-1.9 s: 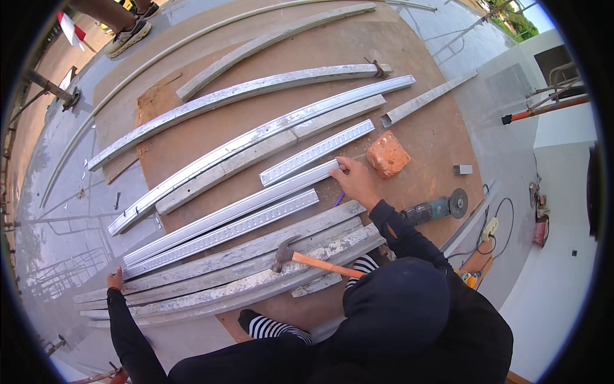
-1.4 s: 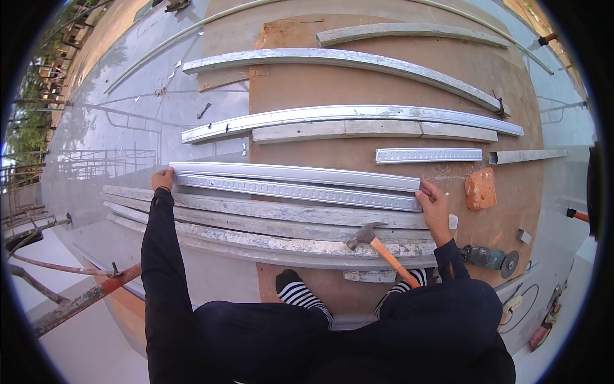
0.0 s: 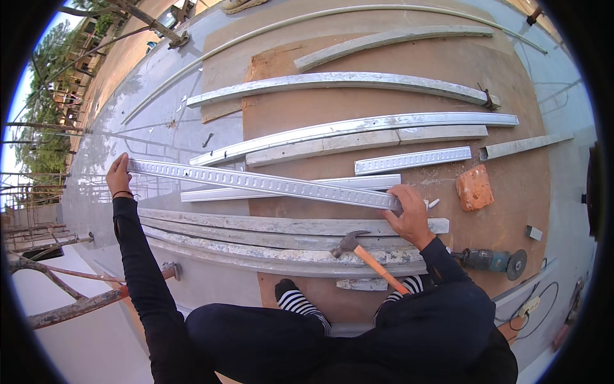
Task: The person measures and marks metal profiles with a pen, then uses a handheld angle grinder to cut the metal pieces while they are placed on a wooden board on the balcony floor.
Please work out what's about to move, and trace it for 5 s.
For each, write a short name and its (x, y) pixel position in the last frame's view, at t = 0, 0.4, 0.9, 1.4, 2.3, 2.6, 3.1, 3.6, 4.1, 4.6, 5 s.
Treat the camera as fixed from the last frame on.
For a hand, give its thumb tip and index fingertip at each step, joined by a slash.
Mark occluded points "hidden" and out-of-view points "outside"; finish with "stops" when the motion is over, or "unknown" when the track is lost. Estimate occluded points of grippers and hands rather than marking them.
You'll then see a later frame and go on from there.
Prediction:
medium-length dimpled silver metal profile: (264, 183) (416, 71) (524, 176) (515, 191) (519, 196) stops
medium-length ribbed silver metal profile: (288, 189) (288, 189) (288, 189) (288, 189) (288, 189) (288, 189) (256, 164) (283, 154) stops
long stained silver metal profile with screws: (353, 125) (353, 125) (387, 122) (378, 122) (292, 132) (291, 137) (299, 138) (331, 169) (311, 182) (320, 178) (325, 169)
short dimpled silver metal profile: (413, 159) (413, 159) (413, 159) (413, 159) (413, 159) (413, 159) (402, 110) stops
dull grey cement-stained metal profile: (366, 140) (366, 140) (366, 140) (366, 140) (366, 140) (366, 140) (360, 99) stops
claw hammer with orange handle: (368, 259) (368, 259) (368, 259) (368, 259) (368, 259) (368, 259) (368, 259) (370, 260) (439, 220) (455, 209) (479, 199)
left hand: (125, 155)/(125, 155) (283, 110)/(278, 102) (331, 133)/(328, 119) (302, 140)/(311, 121) (203, 173)/(208, 155) (202, 173)/(207, 155) (197, 171)/(201, 151) (238, 197)/(238, 176) (263, 198)/(267, 183) (373, 188)/(366, 164) (388, 168)/(385, 151)
right hand: (384, 211)/(391, 193) (448, 203)/(449, 192) (472, 220)/(461, 219) (467, 211)/(461, 212) (450, 201)/(473, 177) (365, 198)/(366, 161) (360, 160)/(371, 140) (360, 264)/(363, 254) (437, 233)/(433, 227) (444, 219)/(441, 210) (468, 212)/(474, 193)

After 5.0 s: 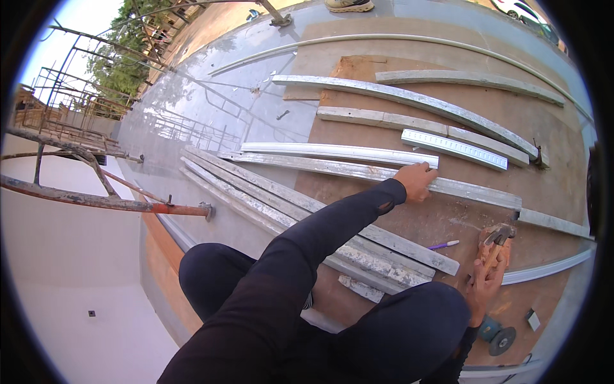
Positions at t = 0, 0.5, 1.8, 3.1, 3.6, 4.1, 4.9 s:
long stained silver metal profile with screws: (374, 174) (365, 187) (359, 186) hidden hidden (367, 115) (373, 192)
claw hammer with orange handle: (493, 254) (489, 272) (473, 274) (409, 258) (419, 271) stops
left hand: (428, 195)/(431, 179) (440, 214)/(431, 203) (446, 216)/(430, 205) unknown
right hand: (479, 263)/(492, 249) (482, 277)/(487, 265) (468, 279)/(468, 268) (404, 268)/(412, 261) (354, 193)/(373, 156) (472, 220)/(493, 204) (466, 234)/(483, 225)

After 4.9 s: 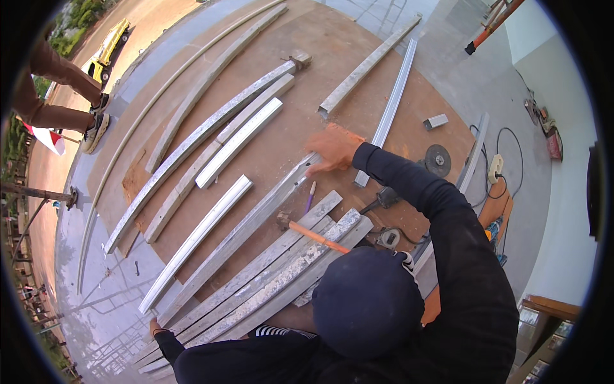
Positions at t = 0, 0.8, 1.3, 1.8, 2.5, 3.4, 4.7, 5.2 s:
long stained silver metal profile with screws: (236, 238) (255, 207) (262, 201) (259, 207) (254, 209) (260, 210) stops
claw hammer with orange handle: (311, 234) (311, 234) (307, 233) (322, 223) (332, 236) (322, 245) (366, 150) (357, 154)
left hand: (154, 315)/(158, 322) (274, 208)/(258, 204) (283, 188)/(274, 198) (285, 186)/(275, 195) (283, 177)/(275, 199) (290, 184)/(274, 198) (292, 201)/(280, 196) (291, 199)/(280, 194)
right hand: (309, 174)/(314, 152) (312, 218)/(314, 204) (313, 245)/(311, 235) (329, 240)/(323, 232) (346, 251)/(340, 239) (339, 259)/(332, 245) (355, 160)/(361, 164) (355, 165)/(360, 172)

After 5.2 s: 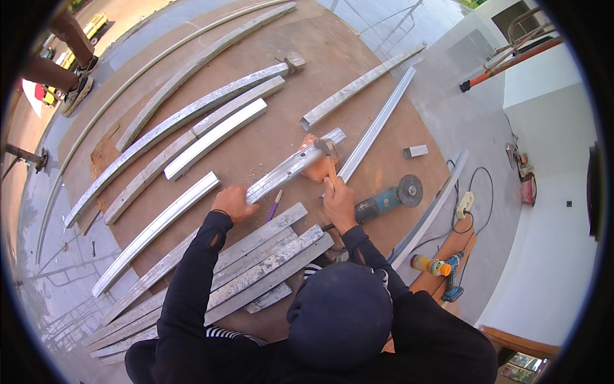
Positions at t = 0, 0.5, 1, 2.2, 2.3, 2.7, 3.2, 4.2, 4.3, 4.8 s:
claw hammer with orange handle: (331, 168) (333, 165) (332, 165) (344, 162) (355, 162) (333, 173) (330, 167) (352, 160) (355, 164) (331, 170)
left hand: (255, 202)/(245, 194) (251, 204)/(242, 197) (255, 203)/(245, 196) (274, 190)/(261, 180) (276, 190)/(264, 181) (280, 193)/(269, 182) (276, 187)/(263, 176) (283, 186)/(267, 178) stops
right hand: (327, 178)/(330, 186) (326, 176)/(329, 183) (327, 174)/(329, 183) (334, 175)/(338, 184) (334, 176)/(338, 183) (331, 182)/(334, 189) (328, 178)/(332, 187) (342, 173)/(343, 185) (347, 177)/(346, 191) (331, 180)/(334, 188)

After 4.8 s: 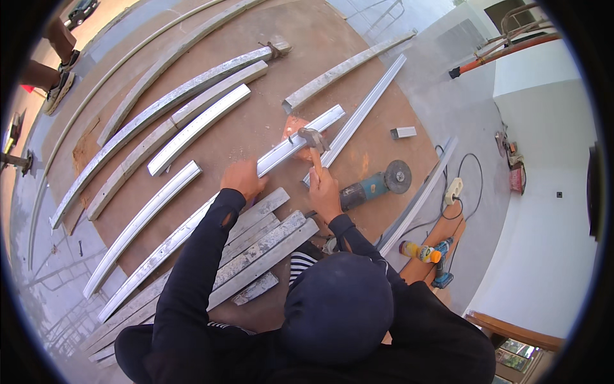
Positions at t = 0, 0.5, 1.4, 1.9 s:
claw hammer with orange handle: (316, 158) (333, 143) (311, 159) (339, 149)
left hand: (267, 180)/(253, 170) (263, 180)/(251, 172) (267, 177)/(256, 169) (278, 170)/(259, 163)
right hand: (316, 169)/(319, 178) (322, 158)/(323, 167) (312, 174)/(316, 181) (333, 167)/(332, 180)

